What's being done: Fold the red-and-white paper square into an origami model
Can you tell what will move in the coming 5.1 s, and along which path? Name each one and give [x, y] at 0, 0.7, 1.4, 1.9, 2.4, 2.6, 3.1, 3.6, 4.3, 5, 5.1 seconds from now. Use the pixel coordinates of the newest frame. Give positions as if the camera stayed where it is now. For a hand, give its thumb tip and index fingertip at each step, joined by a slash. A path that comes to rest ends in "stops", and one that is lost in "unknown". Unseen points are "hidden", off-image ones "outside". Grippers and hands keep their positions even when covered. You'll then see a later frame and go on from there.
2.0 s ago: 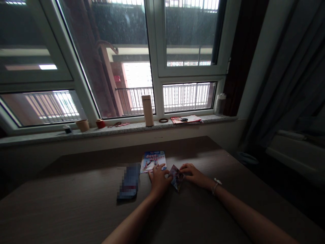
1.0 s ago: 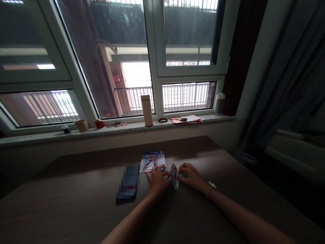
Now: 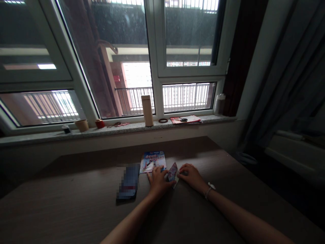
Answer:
folded red-and-white origami paper: [173, 174] [173, 174] [173, 174] [173, 175] [175, 177] [176, 177] [177, 179] [176, 183] stops
left hand: [174, 181]/[169, 173] [173, 182]/[169, 173] [174, 182]/[170, 173] [174, 182]/[170, 173] [170, 175]/[171, 177] [170, 176]/[171, 178] [171, 177]/[172, 178] [174, 173]/[174, 173] [174, 172]/[174, 171] stops

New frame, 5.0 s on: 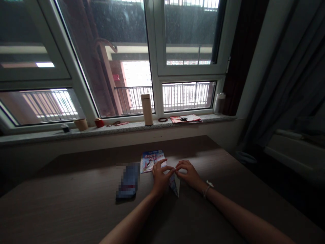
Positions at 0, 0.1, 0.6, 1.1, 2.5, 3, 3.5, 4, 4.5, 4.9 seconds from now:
folded red-and-white origami paper: [175, 182] [175, 182] [174, 180] [176, 174] [175, 176] [175, 176] [175, 175] [175, 175] [176, 176] [177, 179]
right hand: [176, 171]/[175, 172] [176, 172]/[175, 173] [178, 175]/[176, 175] [182, 170]/[181, 170] [178, 172]/[178, 173] [176, 172]/[178, 173] [172, 179]/[176, 172] [176, 190]/[177, 172] [178, 170]/[178, 172] [178, 171]/[177, 170]

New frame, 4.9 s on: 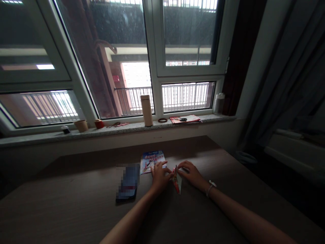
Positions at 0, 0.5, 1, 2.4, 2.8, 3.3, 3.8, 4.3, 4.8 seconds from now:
right hand: [178, 171]/[177, 170] [179, 169]/[178, 171] [179, 169]/[179, 172] [179, 169]/[178, 170] [178, 169]/[178, 171] [177, 170]/[178, 172] [177, 171]/[178, 173] [178, 180]/[179, 179] [178, 176]/[178, 177]

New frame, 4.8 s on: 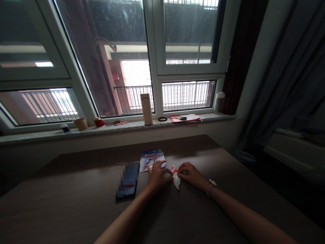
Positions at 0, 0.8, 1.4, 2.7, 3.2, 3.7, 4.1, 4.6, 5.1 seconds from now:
left hand: [172, 179]/[172, 175] [174, 175]/[174, 172] [172, 177]/[173, 174] [174, 184]/[172, 177] [179, 192]/[173, 177] [174, 181]/[172, 177] [175, 183]/[172, 177] [179, 188]/[175, 176] [174, 186]/[172, 176]
right hand: [178, 175]/[178, 175] [176, 175]/[177, 173] [179, 174]/[176, 173] [179, 184]/[177, 175] [179, 184]/[177, 175] [180, 192]/[177, 175] [179, 190]/[177, 175] [179, 178]/[177, 173] [180, 193]/[177, 174]

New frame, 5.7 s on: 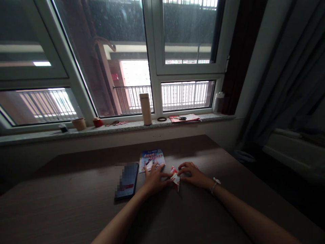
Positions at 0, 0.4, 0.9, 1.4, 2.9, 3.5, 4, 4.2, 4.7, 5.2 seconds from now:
left hand: [172, 181]/[172, 176] [170, 177]/[172, 175] [170, 174]/[170, 173] [170, 174]/[169, 174] [171, 175]/[172, 173] [171, 175]/[172, 173] [171, 173]/[170, 174] [172, 174]/[171, 174] [173, 175]/[171, 173] [171, 176]/[170, 175]
right hand: [180, 179]/[178, 176] [179, 173]/[179, 174] [178, 170]/[178, 173] [178, 171]/[179, 173] [178, 173]/[176, 176] stops

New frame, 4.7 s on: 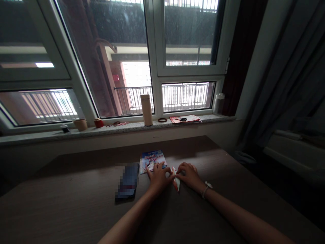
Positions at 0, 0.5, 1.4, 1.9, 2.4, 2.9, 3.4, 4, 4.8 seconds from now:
left hand: [174, 176]/[171, 174] [171, 177]/[171, 175] [171, 177]/[171, 176] [172, 178]/[171, 176] [174, 183]/[170, 176] [177, 190]/[172, 176] [176, 192]/[171, 176] [171, 176]/[170, 177] [173, 181]/[172, 174]
right hand: [176, 174]/[177, 175] [176, 174]/[175, 175] [179, 175]/[175, 174] [178, 176]/[175, 175] [177, 183]/[175, 176] [178, 184]/[176, 176] [178, 189]/[175, 175] [180, 195]/[175, 176] [180, 176]/[177, 175]

